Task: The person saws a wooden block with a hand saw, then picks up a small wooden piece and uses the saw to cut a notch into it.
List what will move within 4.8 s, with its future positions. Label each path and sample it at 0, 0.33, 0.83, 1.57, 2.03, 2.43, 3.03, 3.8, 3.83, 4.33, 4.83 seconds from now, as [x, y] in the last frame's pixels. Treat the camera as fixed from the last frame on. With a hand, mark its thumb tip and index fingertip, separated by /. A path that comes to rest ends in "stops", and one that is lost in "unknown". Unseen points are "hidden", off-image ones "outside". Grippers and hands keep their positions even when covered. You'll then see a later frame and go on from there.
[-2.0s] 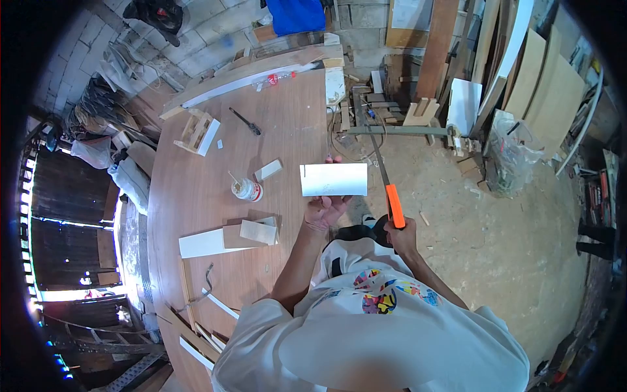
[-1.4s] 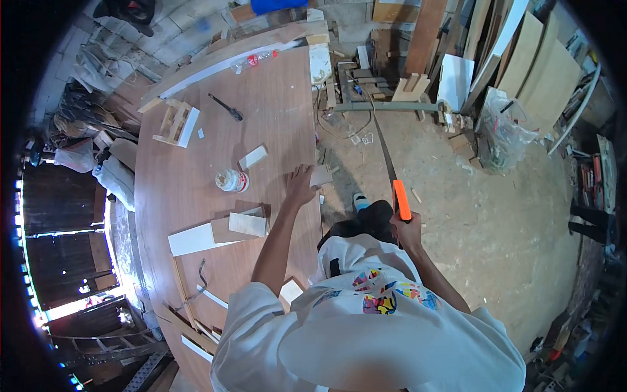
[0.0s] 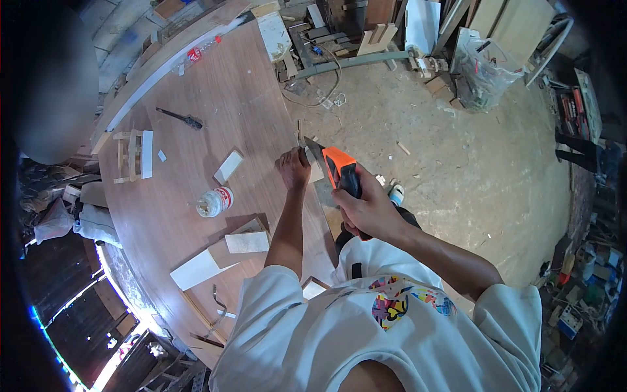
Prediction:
hand saw with orange handle: [333, 165] [328, 163] [293, 134] [315, 134] [320, 138] [311, 139] [315, 137] [314, 139] [313, 137] [310, 126] [312, 129]
right hand: [335, 193]/[336, 179] [321, 179]/[323, 165] [283, 140]/[285, 142] [304, 141]/[305, 144] [309, 144]/[312, 144] [304, 145]/[303, 145] [304, 143]/[306, 146] [306, 142]/[306, 144] [306, 140]/[305, 141] [299, 133]/[301, 132] [306, 137]/[306, 137]

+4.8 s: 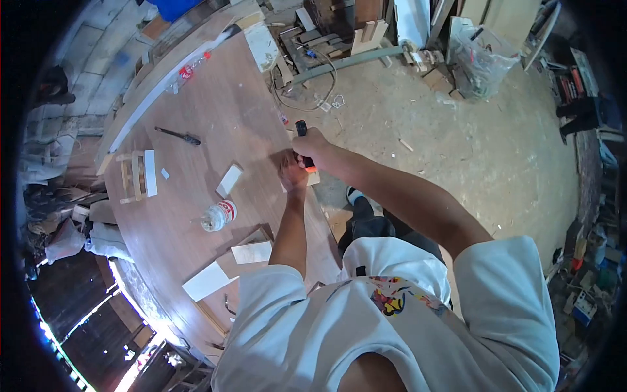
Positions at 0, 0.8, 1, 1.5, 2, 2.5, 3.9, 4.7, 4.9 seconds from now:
hand saw with orange handle: [304, 139] [308, 140] [312, 141] [313, 149] [302, 135] [320, 137] [296, 128] [306, 131] [309, 142]
right hand: [298, 147]/[299, 147] [298, 146]/[299, 146] [300, 148]/[304, 143] [305, 155]/[306, 155] [291, 131]/[293, 131] [309, 140]/[314, 136] [278, 133]/[279, 130] [294, 140]/[296, 137] [298, 146]/[300, 145]

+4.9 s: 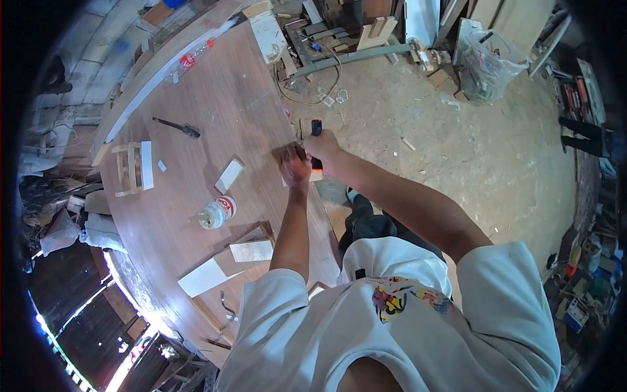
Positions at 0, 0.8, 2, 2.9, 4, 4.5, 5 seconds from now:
hand saw with orange handle: [316, 140] [308, 135] [313, 136] [318, 141] [319, 135] [375, 141] [352, 162]
white-faced wooden block: [311, 174] [309, 172] [309, 169] [308, 169] [306, 168] [296, 166] [293, 163]
left hand: [304, 150]/[298, 151] [299, 149]/[297, 151] [298, 144]/[295, 146] [298, 140]/[296, 143] [296, 140]/[295, 142] [294, 139]/[290, 138] [294, 136]/[289, 134]
right hand: [305, 144]/[307, 143] [298, 146]/[301, 142] [302, 140]/[303, 140] [307, 144]/[309, 141] [308, 138]/[310, 135] [370, 168]/[378, 167] [355, 209]/[359, 204]

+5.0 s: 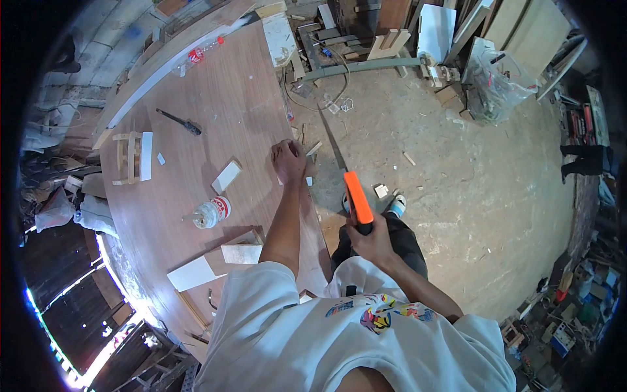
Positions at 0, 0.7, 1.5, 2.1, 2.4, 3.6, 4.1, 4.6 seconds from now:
hand saw with orange handle: [350, 178] [327, 185] [317, 190] [322, 183] [320, 171] [322, 178] [323, 169] [316, 156]
white-faced wooden block: [291, 171] [291, 170] [305, 170] [297, 170] stops
left hand: [294, 143]/[289, 141] [295, 146]/[291, 143] [301, 147]/[296, 147] [298, 145]/[297, 151] [301, 146]/[299, 151] [299, 145]/[298, 149] [300, 146]/[299, 151] [299, 149]/[297, 154]
right hand: [348, 225]/[353, 221] [328, 233]/[333, 230] [312, 233]/[318, 228] [319, 233]/[325, 229] [316, 217]/[320, 213] [319, 225]/[328, 227] [322, 211]/[330, 215] [313, 194]/[320, 195]

